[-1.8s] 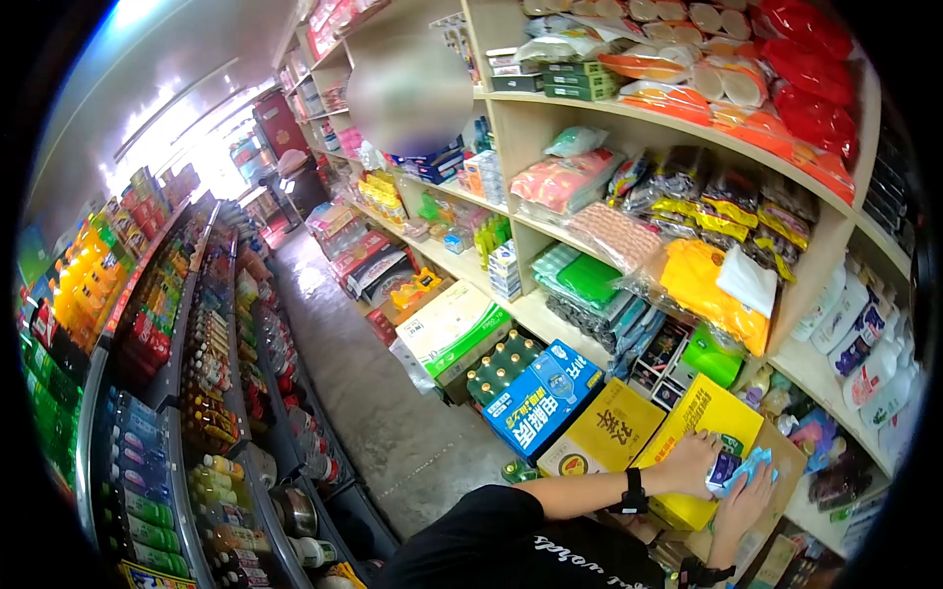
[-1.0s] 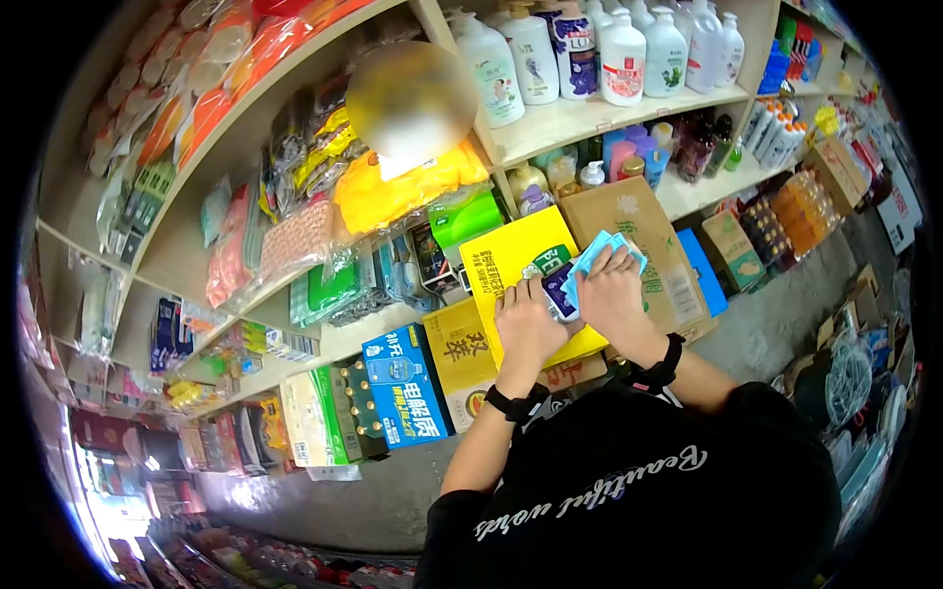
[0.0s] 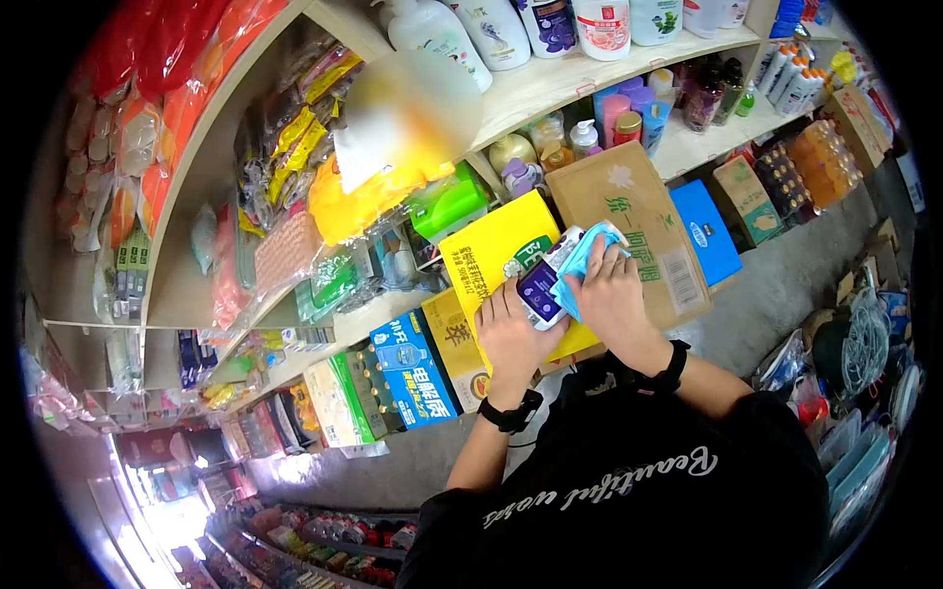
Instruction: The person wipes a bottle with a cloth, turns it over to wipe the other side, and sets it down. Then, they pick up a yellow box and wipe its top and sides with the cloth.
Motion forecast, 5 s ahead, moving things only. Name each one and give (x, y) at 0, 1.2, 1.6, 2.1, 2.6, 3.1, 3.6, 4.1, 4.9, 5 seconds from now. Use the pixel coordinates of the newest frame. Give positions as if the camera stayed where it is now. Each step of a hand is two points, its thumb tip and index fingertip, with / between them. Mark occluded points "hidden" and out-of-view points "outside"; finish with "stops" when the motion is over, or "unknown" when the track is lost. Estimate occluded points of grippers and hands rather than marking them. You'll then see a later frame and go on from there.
purple and white LUX pump bottle: (551, 283) (615, 262) (612, 293) (587, 317) (555, 281) (599, 348) (582, 329) (577, 346) (747, 248) (726, 200)
light blue cloth: (592, 253) (670, 227) (592, 268) (603, 308) (626, 294) (602, 287) (644, 257) stops
left hand: (561, 313)/(515, 279) (569, 312)/(528, 280) (576, 316)/(536, 280) (536, 314)/(506, 289) (543, 308)/(496, 278) (570, 337)/(548, 289) (526, 337)/(479, 314) (524, 338)/(465, 315) (518, 342)/(486, 328) (530, 341)/(486, 324)
right hand: (569, 277)/(605, 239) (674, 229)/(678, 197) (591, 266)/(588, 239) (603, 287)/(607, 281) (634, 273)/(627, 257) (596, 279)/(595, 263) (642, 253)/(645, 253) (588, 339)/(569, 276) (672, 259)/(668, 203) (663, 236)/(661, 175)

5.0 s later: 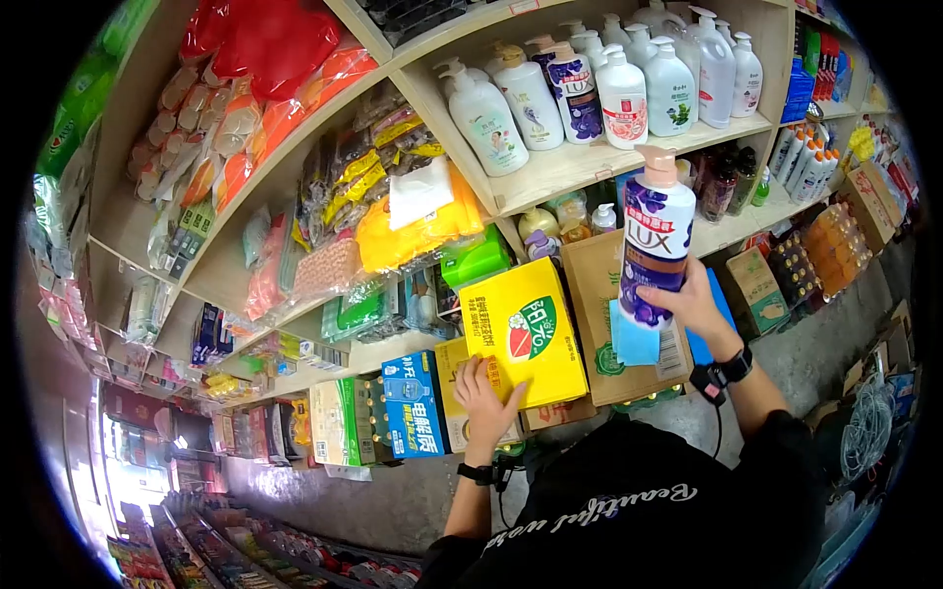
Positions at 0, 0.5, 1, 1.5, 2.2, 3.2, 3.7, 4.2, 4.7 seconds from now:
purple and white LUX pump bottle: (654, 240) (616, 135) (588, 119) (582, 106) (580, 109) (580, 119) stops
right hand: (640, 294)/(647, 245) (618, 182)/(620, 139) (590, 156)/(599, 122) (598, 145)/(627, 147) (596, 139)/(612, 149) (641, 352)/(639, 326) (637, 352)/(640, 337) (633, 350)/(636, 339) (635, 344)/(640, 334)

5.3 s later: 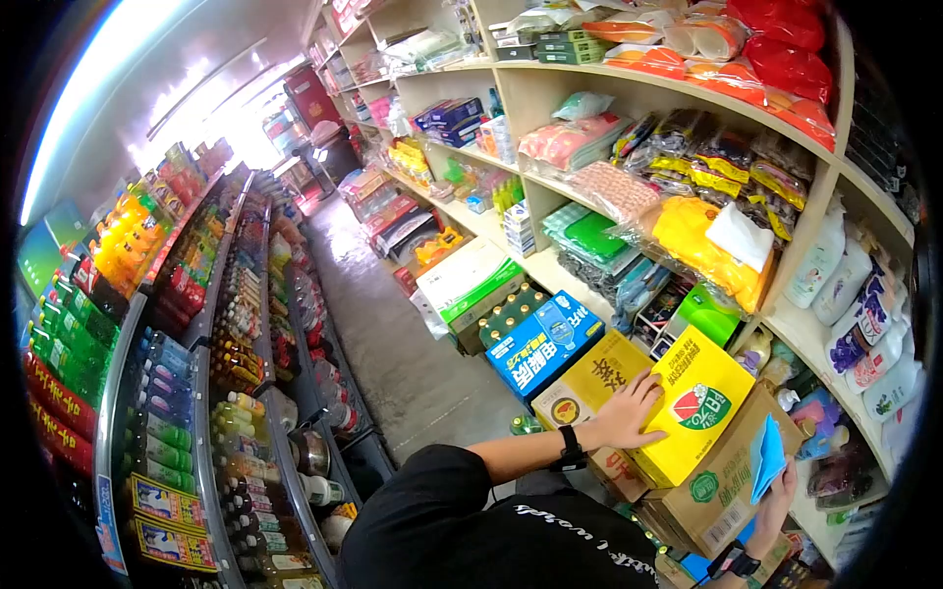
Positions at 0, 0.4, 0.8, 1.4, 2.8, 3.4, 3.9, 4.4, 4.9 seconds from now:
light blue cloth: (766, 458) (766, 424) (742, 408) (698, 417) (694, 393) (700, 361) (659, 414) (699, 433) (684, 435)
right hand: (780, 462)/(780, 454) (779, 440)/(779, 421) (717, 428)/(729, 421) (691, 423)/(701, 418) (686, 393)/(698, 389) (691, 360)/(703, 358) (648, 418)/(658, 411) (695, 438)/(703, 434) (679, 441)/(688, 435)

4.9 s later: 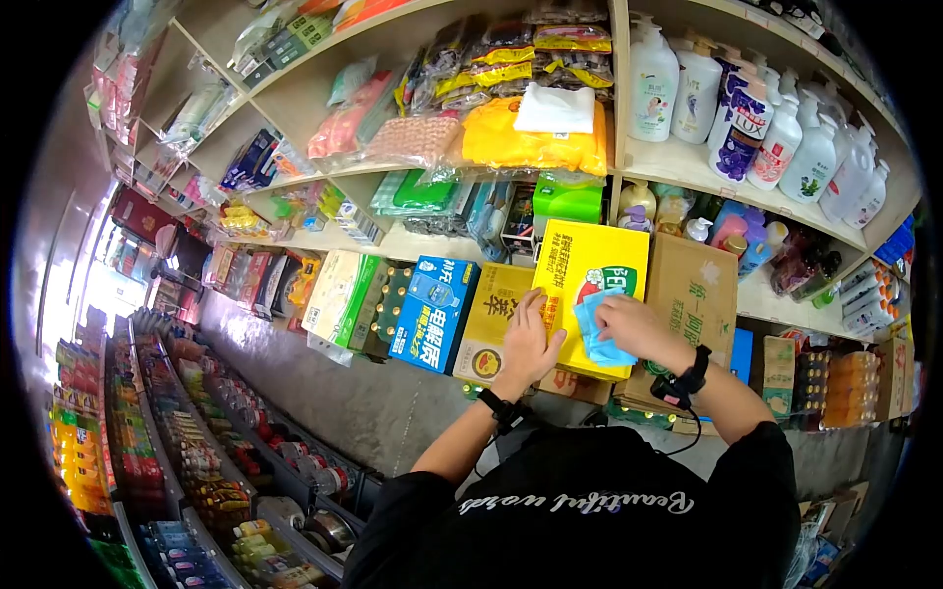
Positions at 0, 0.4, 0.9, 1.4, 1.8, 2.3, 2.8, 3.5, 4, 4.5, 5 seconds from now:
light blue cloth: (601, 327) (629, 253) (570, 304) (591, 241) (563, 329) (630, 286) (620, 336) (621, 359) stops
left hand: (564, 330)/(542, 299) (564, 330)/(541, 298) (564, 332)/(538, 296) (563, 333)/(536, 297) (565, 332)/(537, 297) (555, 332)/(540, 298) (558, 329)/(541, 297) (576, 340)/(552, 298) (572, 352)/(559, 304) stops
right hand: (601, 335)/(606, 325) (623, 253)/(630, 249) (563, 312)/(569, 304) (584, 248)/(592, 241) (561, 339)/(563, 332) (629, 288)/(636, 283) (615, 341)/(626, 333) (613, 363)/(624, 354) stops

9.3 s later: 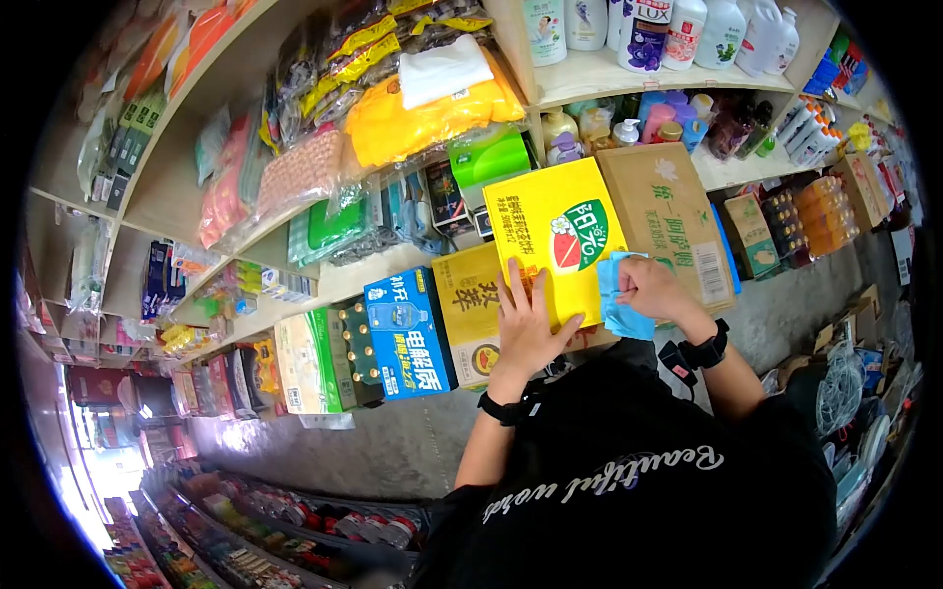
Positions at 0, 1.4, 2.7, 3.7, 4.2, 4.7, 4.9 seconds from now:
light blue cloth: (622, 296) hidden (612, 271) (585, 168) (541, 184) (512, 190) (515, 194)

